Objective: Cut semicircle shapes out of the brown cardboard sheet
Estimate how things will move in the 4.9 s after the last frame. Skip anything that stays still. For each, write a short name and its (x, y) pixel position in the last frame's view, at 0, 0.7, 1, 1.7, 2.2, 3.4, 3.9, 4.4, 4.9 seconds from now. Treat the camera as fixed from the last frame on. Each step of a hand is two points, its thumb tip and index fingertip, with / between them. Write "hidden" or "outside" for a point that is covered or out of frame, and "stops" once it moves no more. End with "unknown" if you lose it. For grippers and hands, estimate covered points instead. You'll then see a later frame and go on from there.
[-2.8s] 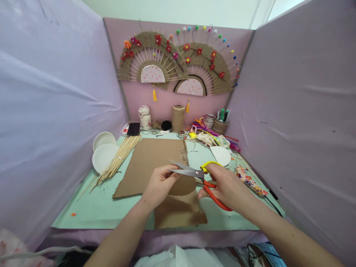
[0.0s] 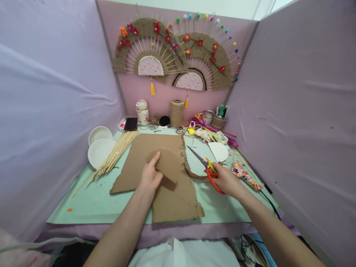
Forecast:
scissors with red and yellow handles: (207, 165) (245, 182) (273, 194) (195, 152) (201, 158) stops
brown cardboard semicircle: (166, 163) (157, 159) (157, 159) (135, 158) (153, 165) (186, 159) (178, 178) (171, 188) (183, 180)
left hand: (160, 153)/(159, 150) (144, 151)/(149, 148) (143, 151)/(147, 146) (120, 153)/(125, 149) (139, 155)/(145, 152) (157, 201)/(160, 198) (152, 202)/(157, 197) stops

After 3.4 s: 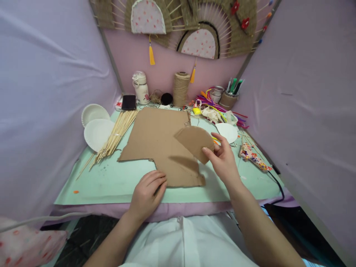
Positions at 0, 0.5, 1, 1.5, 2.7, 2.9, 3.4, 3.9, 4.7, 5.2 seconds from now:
large brown cardboard sheet: (163, 143) (163, 143) (163, 143) (163, 143) (163, 143) (163, 143) (163, 143) (163, 143) (169, 143) (153, 133)
brown cardboard semicircle: (195, 141) (186, 160) (178, 170) (194, 163) (176, 169) (175, 170) (180, 165) (179, 163) (198, 141) (188, 147)
left hand: (164, 183)/(168, 180) (160, 184)/(165, 179) (160, 183)/(165, 181) (160, 184)/(166, 181) (157, 189)/(162, 191) (155, 189)/(160, 191) (173, 180)/(178, 174) (169, 178)/(172, 169) (177, 168)/(177, 165) (186, 160)/(186, 157)
right hand: (204, 148)/(208, 135) (182, 149)/(182, 149) (189, 195)/(172, 163) (177, 151)/(172, 155) (183, 180)/(170, 158) (183, 182)/(170, 159) (193, 154)/(189, 143) (185, 174)/(183, 154) (205, 150)/(206, 146) (190, 159)/(199, 150)

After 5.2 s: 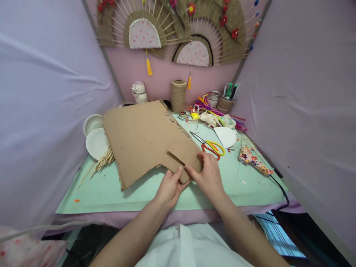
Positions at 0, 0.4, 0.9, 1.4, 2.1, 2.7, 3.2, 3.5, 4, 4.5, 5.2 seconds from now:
large brown cardboard sheet: (149, 141) (147, 150) (153, 147) (176, 143) (188, 147) (171, 129) (182, 140) (190, 146) (188, 149) stops
brown cardboard semicircle: (185, 153) (184, 155) (203, 140) (187, 155) (149, 159) (145, 154) (153, 150) (153, 156) stops
left hand: (184, 166)/(184, 163) (184, 166)/(184, 165) (184, 177)/(182, 173) (147, 161)/(151, 156) (139, 148)/(143, 148) (128, 142)/(130, 141) unknown
right hand: (188, 164)/(197, 155) (186, 165)/(194, 156) (211, 152)/(214, 144) (201, 162)/(198, 149) (160, 166)/(157, 155) (159, 164)/(159, 150) (164, 161)/(165, 147) (163, 161)/(163, 150) (161, 167)/(159, 155) stops

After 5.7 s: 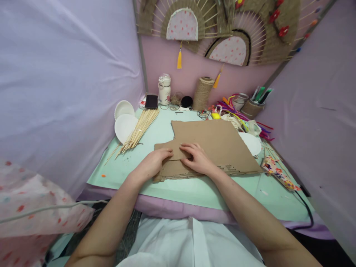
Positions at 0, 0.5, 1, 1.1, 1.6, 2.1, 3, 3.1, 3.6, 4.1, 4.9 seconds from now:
brown cardboard semicircle: (176, 151) (179, 150) (174, 150) (174, 150) (174, 149) (174, 149) (173, 150) (173, 150) (172, 150) (176, 149) (189, 145)
left hand: (165, 157)/(175, 154) (166, 157)/(174, 156) (174, 158)/(176, 158) (175, 157)/(176, 156) (174, 158)/(175, 153) (174, 158)/(176, 157) (173, 158)/(175, 158) (172, 159)/(175, 157) (166, 157)/(170, 151) (155, 148)/(155, 141) (163, 152)/(157, 158)
right hand: (183, 158)/(179, 148) (195, 150)/(188, 145) (183, 157)/(177, 152) (183, 157)/(177, 152) (183, 157)/(177, 152) (182, 158)/(177, 153) (181, 159)/(176, 153) (181, 160)/(176, 152) (176, 155)/(176, 140) (175, 156)/(184, 148) (189, 155)/(194, 142)

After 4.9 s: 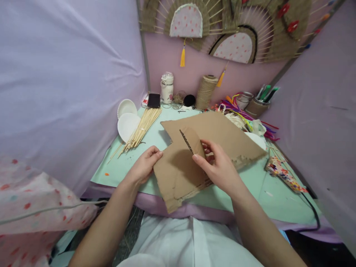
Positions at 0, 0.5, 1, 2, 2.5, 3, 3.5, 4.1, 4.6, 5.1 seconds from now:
large brown cardboard sheet: (206, 150) (192, 140) stops
brown cardboard semicircle: (193, 144) (192, 157) (195, 167) (196, 167) (201, 168) (201, 165) (200, 161) stops
left hand: (166, 151)/(160, 157) (185, 175)/(183, 167) (192, 191)/(199, 185) (196, 182)/(202, 170) (197, 179)/(203, 170) (197, 174)/(204, 168) (198, 169)/(202, 163) (197, 170)/(202, 163) (205, 175)/(202, 163) (213, 180)/(206, 164)
right hand: (193, 155)/(198, 142) (195, 168)/(200, 153) (203, 178)/(202, 160) (205, 178)/(201, 161) (227, 169)/(218, 160) (225, 170)/(218, 161) (225, 169)/(218, 160) (223, 170)/(217, 160) (222, 171)/(217, 162) (220, 171)/(214, 165)

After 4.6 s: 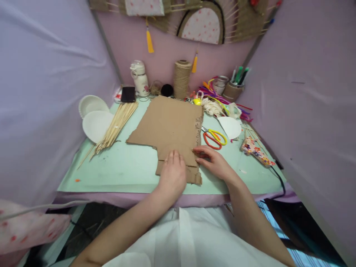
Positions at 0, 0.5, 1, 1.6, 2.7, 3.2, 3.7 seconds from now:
left hand: (182, 165)/(180, 154) (190, 169)/(183, 154) (190, 169)/(183, 154) (182, 162)/(182, 153) (182, 158)/(184, 150) stops
right hand: (197, 158)/(192, 150) (195, 159)/(190, 154) (195, 159)/(190, 154) (199, 155)/(192, 151) (195, 160)/(190, 151) (236, 107)/(234, 105) (229, 121)/(228, 109)

